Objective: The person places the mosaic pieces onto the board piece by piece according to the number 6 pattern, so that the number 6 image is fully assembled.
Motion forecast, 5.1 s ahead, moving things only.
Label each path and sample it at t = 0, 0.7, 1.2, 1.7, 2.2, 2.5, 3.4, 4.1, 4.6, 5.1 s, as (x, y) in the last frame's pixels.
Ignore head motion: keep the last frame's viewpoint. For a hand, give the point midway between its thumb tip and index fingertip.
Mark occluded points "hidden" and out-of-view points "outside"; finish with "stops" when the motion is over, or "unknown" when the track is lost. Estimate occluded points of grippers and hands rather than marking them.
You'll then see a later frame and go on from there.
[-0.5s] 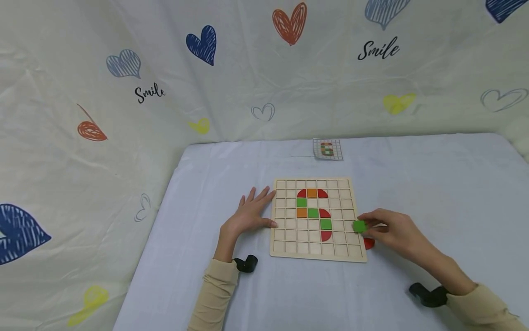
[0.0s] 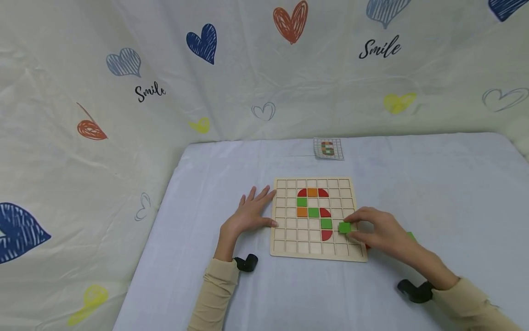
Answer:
green square tile: (345, 227) (325, 232) (316, 234) stops
red quarter-circle tile: (370, 243) (370, 243) (370, 243) (370, 243) (370, 243) (370, 243) (370, 243) (370, 238) (365, 230) (345, 226)
right hand: (354, 231) (333, 236) (324, 238) (324, 238) (330, 237) (342, 237) (374, 242) (373, 242) (370, 234) (348, 232)

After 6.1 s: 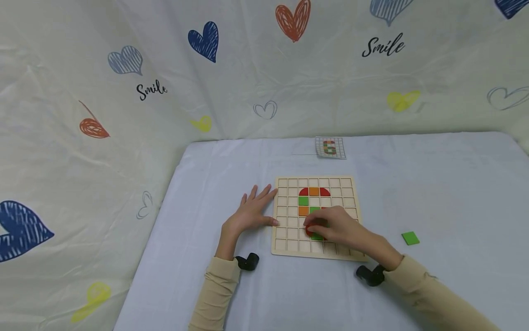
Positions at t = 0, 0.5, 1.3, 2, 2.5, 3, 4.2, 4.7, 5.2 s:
green square tile: (410, 238) (410, 238) (410, 238) (410, 238) (410, 238) (410, 238) (401, 232) (380, 225) (356, 221)
right hand: (314, 230) (309, 230) (309, 233) (336, 231) (382, 232) (407, 237) (404, 235) (390, 226) (364, 224)

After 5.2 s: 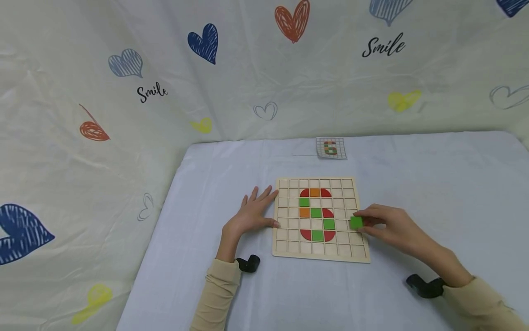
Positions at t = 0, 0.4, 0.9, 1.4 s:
green square tile: (356, 222) (337, 221) (322, 221) (309, 222)
right hand: (365, 225) (345, 223) (330, 224) (317, 225)

